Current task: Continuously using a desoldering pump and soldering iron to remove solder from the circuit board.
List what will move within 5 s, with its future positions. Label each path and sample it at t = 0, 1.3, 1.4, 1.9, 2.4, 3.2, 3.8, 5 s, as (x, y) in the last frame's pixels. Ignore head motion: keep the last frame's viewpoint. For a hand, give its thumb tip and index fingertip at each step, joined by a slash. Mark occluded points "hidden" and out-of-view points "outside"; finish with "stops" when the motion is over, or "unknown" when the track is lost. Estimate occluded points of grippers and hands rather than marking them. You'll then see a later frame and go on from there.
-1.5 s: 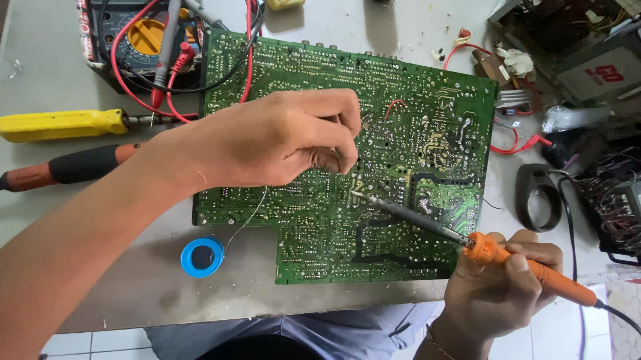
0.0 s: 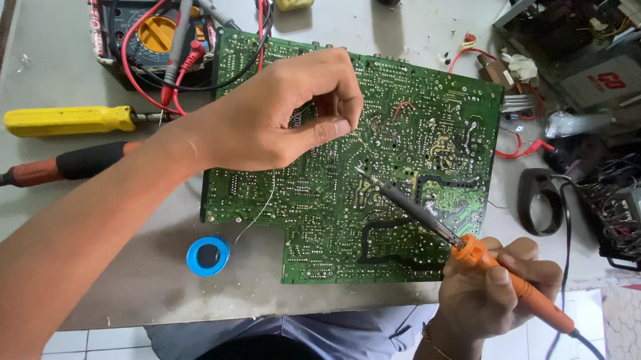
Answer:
orange-handled soldering iron: (471, 252) (490, 240) (495, 241) (474, 234) stops
thin silver solder wire: (274, 180) (274, 190) (274, 190) (273, 192) stops
left hand: (345, 124)/(345, 129) (344, 130)/(341, 140) (343, 130)/(343, 141) (342, 135)/(342, 145) (343, 134)/(341, 147) (344, 125)/(345, 142) (353, 124)/(345, 142) (362, 124)/(337, 149)
right hand: (497, 267)/(508, 270) (517, 251)/(518, 267) (529, 253)/(524, 276) (507, 245)/(506, 259) (505, 243)/(506, 262) (501, 247)/(503, 265) stops

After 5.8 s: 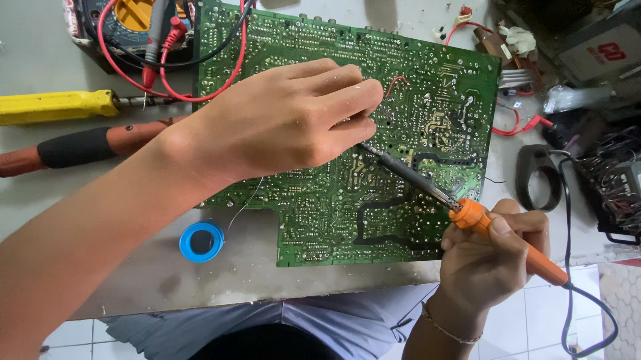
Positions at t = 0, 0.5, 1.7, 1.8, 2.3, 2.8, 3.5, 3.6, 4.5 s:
orange-handled soldering iron: (468, 214) (468, 214) (471, 216) (476, 218) (543, 216) (605, 221) (582, 210) stops
left hand: (354, 98)/(337, 128) (360, 100)/(343, 125) (363, 105)/(343, 121) (366, 107)/(346, 119) (364, 106)/(339, 126) (365, 106)/(341, 128) (355, 101)/(365, 119) (353, 93)/(366, 106) (382, 90)/(342, 101)
right hand: (497, 224)/(495, 238) (499, 224)/(497, 238) (506, 225)/(501, 240) (510, 229)/(506, 243) (566, 242)/(565, 243) (621, 247)/(606, 238) (603, 233)/(586, 243) stops

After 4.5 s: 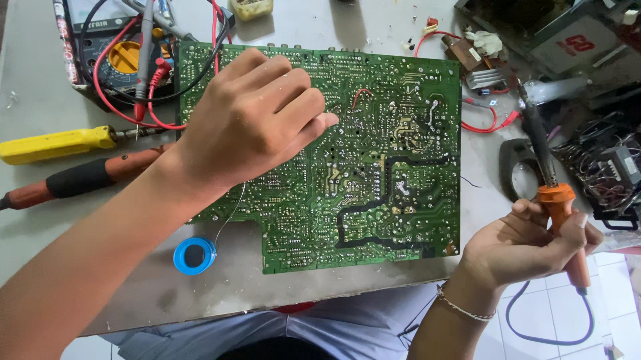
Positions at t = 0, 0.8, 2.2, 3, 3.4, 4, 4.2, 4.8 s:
orange-handled soldering iron: (556, 198) (553, 197) (436, 241) (424, 242) (420, 247) (444, 258) (464, 262) (478, 262)
left hand: (340, 103)/(302, 116) (341, 101)/(300, 119) (316, 111)/(319, 125) (316, 105)/(314, 124) (315, 106)/(319, 122) (314, 102)/(317, 114) (313, 105)/(318, 116) (322, 130)/(335, 130)
right hand: (581, 217)/(566, 231) (576, 219)/(566, 234) (460, 256)/(465, 262) (445, 260)/(452, 262) (438, 265)/(448, 265) (461, 280)/(473, 282) (485, 285)/(497, 287) (498, 283)/(507, 286)

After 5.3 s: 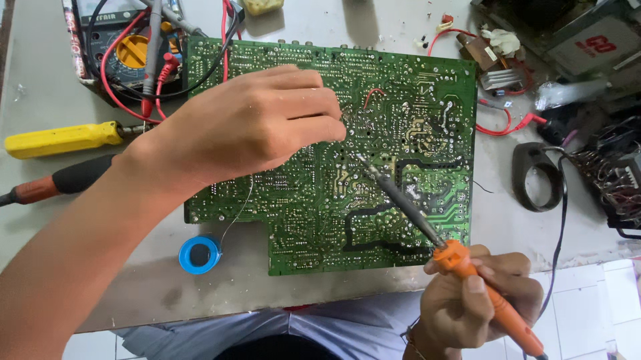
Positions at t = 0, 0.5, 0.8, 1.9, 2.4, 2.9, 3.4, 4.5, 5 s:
orange-handled soldering iron: (453, 257) (431, 250) (430, 249) (428, 246) (442, 231) (470, 160) (466, 156) stops
thin silver solder wire: (251, 183) (252, 184) (252, 186) (251, 192) (250, 190) (249, 190) (248, 192) stops
left hand: (295, 98)/(328, 132) (324, 99)/(312, 131) (330, 104)/(315, 134) (342, 114)/(323, 143) (346, 114)/(325, 137) (345, 111)/(324, 137) (347, 116)/(321, 142) (350, 122)/(327, 144) (354, 128)/(325, 145)
right hand: (470, 278)/(482, 279) (448, 271)/(460, 270) (448, 268)/(457, 267) (445, 262)/(453, 263) (466, 244)/(470, 248) (496, 156)/(498, 164) (492, 149)/(497, 163) (493, 151)/(499, 160) (492, 151)/(498, 158)

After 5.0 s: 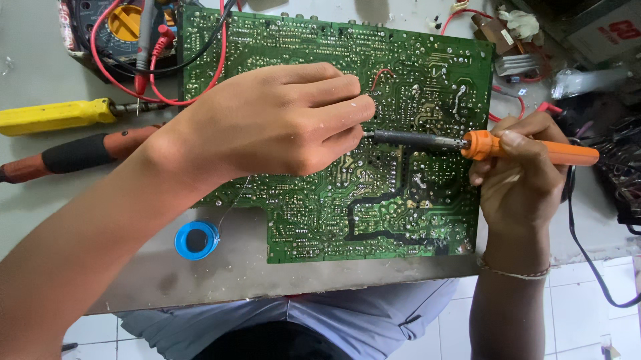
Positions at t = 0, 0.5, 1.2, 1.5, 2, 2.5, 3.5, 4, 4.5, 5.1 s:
left hand: (362, 110)/(330, 128) (358, 112)/(328, 131) (358, 109)/(330, 131) (357, 111)/(326, 136) (346, 93)/(325, 123) (353, 101)/(324, 125) (351, 95)/(327, 121) (352, 88)/(339, 111) stops

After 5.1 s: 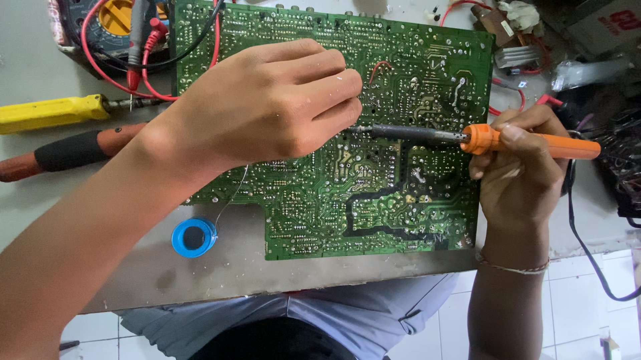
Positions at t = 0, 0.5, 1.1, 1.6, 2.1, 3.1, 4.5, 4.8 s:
orange-handled soldering iron: (478, 139) (477, 140) (478, 141) (501, 157) (462, 209) (459, 213) (541, 182) (623, 109)
thin silver solder wire: (245, 171) (247, 170) (246, 166) (244, 166) (239, 168) (241, 162) (243, 158) (244, 151)
left hand: (349, 77)/(332, 107) (344, 75)/(329, 111) (339, 73)/(342, 94) (340, 56)/(332, 82) (245, 91)/(261, 113) (237, 111)/(252, 121) (238, 113)/(245, 111) (235, 113)/(245, 104)
right hand: (508, 132)/(512, 145) (508, 132)/(510, 147) (510, 134)/(514, 147) (533, 156)/(540, 166) (489, 218)/(496, 227) (486, 221)/(493, 231) (575, 198)/(578, 213) outside

